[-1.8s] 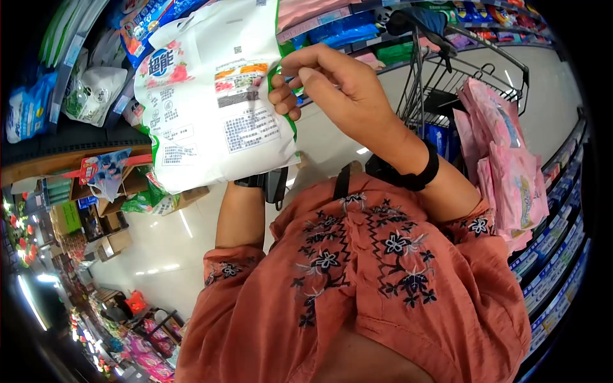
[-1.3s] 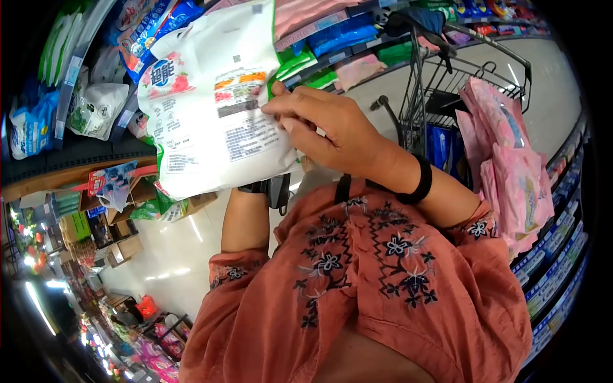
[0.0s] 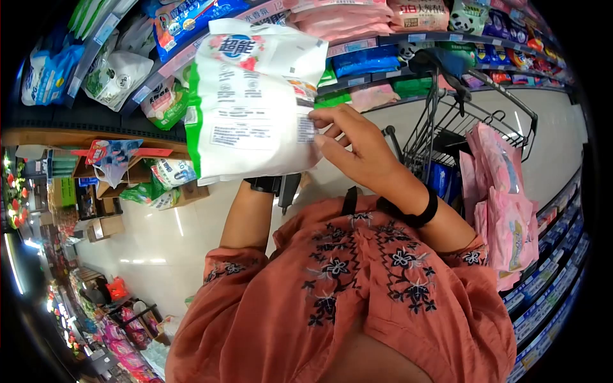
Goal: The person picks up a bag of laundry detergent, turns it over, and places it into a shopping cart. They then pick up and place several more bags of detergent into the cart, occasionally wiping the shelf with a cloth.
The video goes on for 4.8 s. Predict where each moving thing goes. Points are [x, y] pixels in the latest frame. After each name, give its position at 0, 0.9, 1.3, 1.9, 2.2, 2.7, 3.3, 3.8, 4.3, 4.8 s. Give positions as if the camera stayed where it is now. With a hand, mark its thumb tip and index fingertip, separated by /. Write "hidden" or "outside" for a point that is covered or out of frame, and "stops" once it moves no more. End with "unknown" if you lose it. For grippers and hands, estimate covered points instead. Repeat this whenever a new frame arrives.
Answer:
small green and white detergent bag: [254, 103] [287, 103] [278, 106] [280, 103] [282, 102] [286, 101] [267, 111] [219, 105] [180, 96] [252, 78]
left hand: [259, 100]/[283, 91] [297, 103]/[312, 97] [291, 104]/[306, 96] [288, 98]/[300, 91] [290, 95]/[297, 88] [293, 97]/[303, 88] [276, 104]/[285, 87] [236, 95]/[255, 81] [192, 83]/[214, 78] [260, 83]/[278, 82]
right hand: [318, 145]/[314, 115] [306, 143]/[324, 136] [302, 150]/[317, 142] [301, 135]/[319, 127] [300, 131]/[319, 123] [307, 124]/[321, 123] [287, 138]/[300, 132] [215, 133]/[224, 123] [168, 119]/[178, 109] [226, 87]/[277, 73]

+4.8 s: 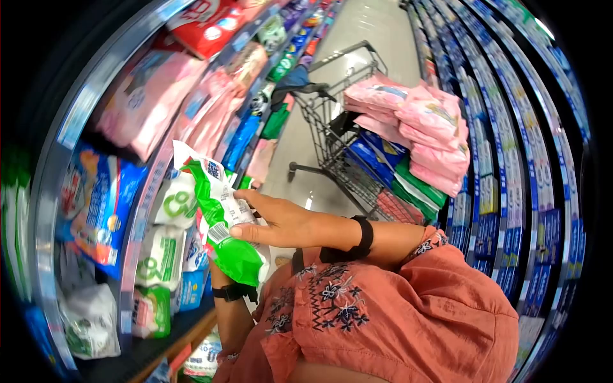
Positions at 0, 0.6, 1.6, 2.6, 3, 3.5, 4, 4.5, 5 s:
small green and white detergent bag: [222, 218] [361, 102] [380, 40] [379, 48] [366, 41] stops
left hand: [218, 221]/[227, 208] [290, 119]/[291, 120] [364, 44]/[356, 43] [356, 82]/[345, 82] [230, 89]/[219, 92] unknown
right hand: [236, 234]/[240, 197] [365, 119]/[345, 109] [396, 47]/[399, 52] [375, 81]/[378, 78] [311, 72]/[307, 66] [129, 84]/[120, 81] unknown

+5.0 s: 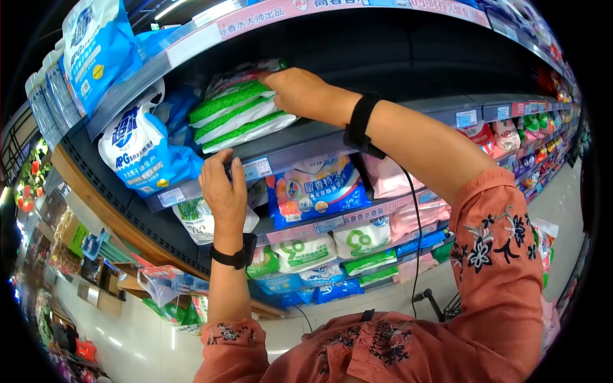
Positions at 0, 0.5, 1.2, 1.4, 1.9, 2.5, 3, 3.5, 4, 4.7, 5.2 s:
stack of large green and white detergent bags: [237, 100] [257, 91] [261, 95] [275, 105] [264, 110] [378, 125] [528, 223] [555, 270] [546, 278] [542, 279] [538, 280]
left hand: [237, 161]/[230, 152] [214, 155]/[195, 143] [204, 114]/[204, 112] [187, 118]/[188, 117] [212, 102]/[223, 105] [342, 151]/[324, 90] [537, 216]/[532, 182] [556, 243]/[558, 235] [549, 255]/[551, 249] [511, 272]/[511, 259] [468, 271]/[464, 260]
right hand: [279, 93]/[264, 84] [309, 84]/[307, 78] [297, 67]/[297, 85] [321, 71]/[320, 97] [316, 94]/[300, 87] [475, 127]/[454, 104] [559, 257]/[558, 243] [560, 291]/[561, 288] [548, 297]/[550, 296] [540, 297]/[545, 300] [539, 293]/[538, 302]

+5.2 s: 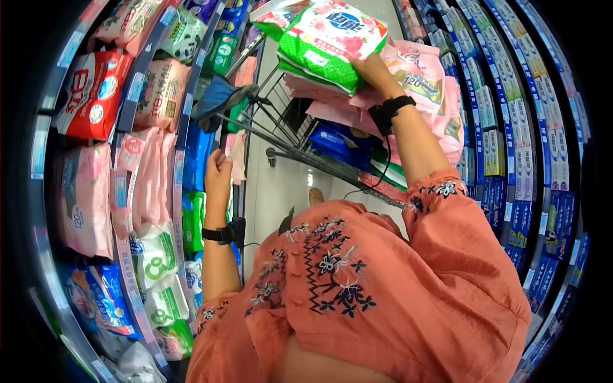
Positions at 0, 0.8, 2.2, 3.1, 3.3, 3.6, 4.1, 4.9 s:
large green and white detergent bag: [69, 355] [69, 355] [59, 349] [78, 300] [98, 223] [247, 82] [350, 38] [331, 42]
left hand: [228, 159]/[219, 151] [88, 316]/[78, 309] unknown
right hand: [349, 56]/[362, 59] [360, 64]/[367, 56] unknown

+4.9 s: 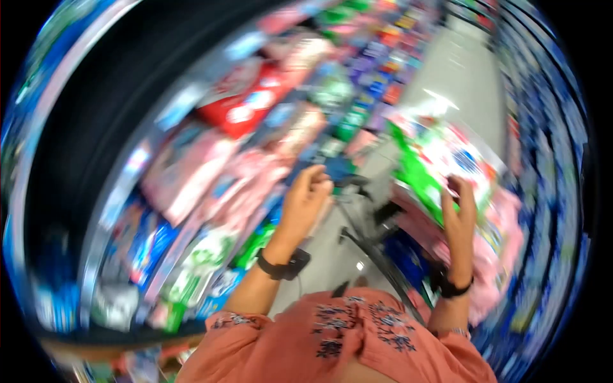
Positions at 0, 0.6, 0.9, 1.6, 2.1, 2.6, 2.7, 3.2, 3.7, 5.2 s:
blue and white APG detergent pouch: [55, 304] [55, 304] [55, 304] [53, 296] [71, 300] [106, 260] [110, 249] [124, 256] [133, 292] [118, 293]
left hand: [329, 186]/[322, 170] [77, 331]/[72, 328] [60, 328]/[60, 331] [56, 320]/[51, 314] [68, 326]/[71, 306] [97, 290]/[100, 267] [99, 281]/[103, 254] [130, 262]/[142, 228] [136, 284]/[150, 260] [129, 296]/[137, 274]
right hand: [444, 193]/[449, 179] [94, 287]/[91, 275] [61, 309]/[58, 289] [48, 290]/[54, 281] [59, 289]/[68, 283] [113, 266]/[118, 226] [118, 261]/[122, 221] [168, 325]/[132, 311] [183, 323]/[163, 321] [176, 323]/[151, 331]

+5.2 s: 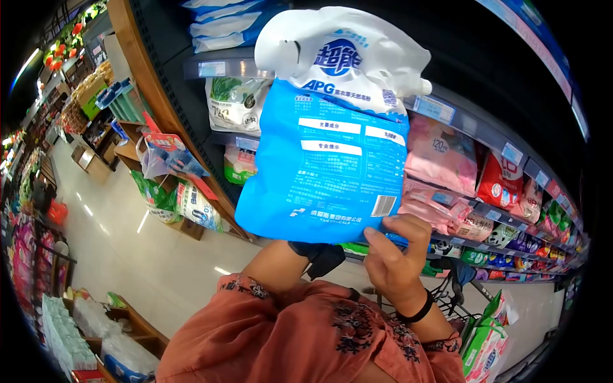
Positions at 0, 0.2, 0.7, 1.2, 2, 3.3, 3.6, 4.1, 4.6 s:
blue and white APG detergent pouch: [333, 132] [323, 123] [323, 120] [338, 128] [339, 131] [357, 134] [357, 133] [356, 136] [325, 135]
left hand: [357, 160]/[393, 165] [350, 155]/[380, 159] [346, 161]/[369, 164] [360, 172]/[379, 174] [357, 173]/[375, 174] [338, 159]/[356, 160] [337, 157]/[355, 158] [337, 156]/[353, 158] [358, 172]/[370, 173]
right hand: [374, 247]/[368, 231] [363, 237]/[353, 218] [352, 229]/[339, 209] [368, 235]/[358, 220] [362, 236]/[349, 217] [358, 224]/[339, 204] [357, 218]/[337, 200] [355, 222]/[338, 202] [343, 228]/[352, 205]

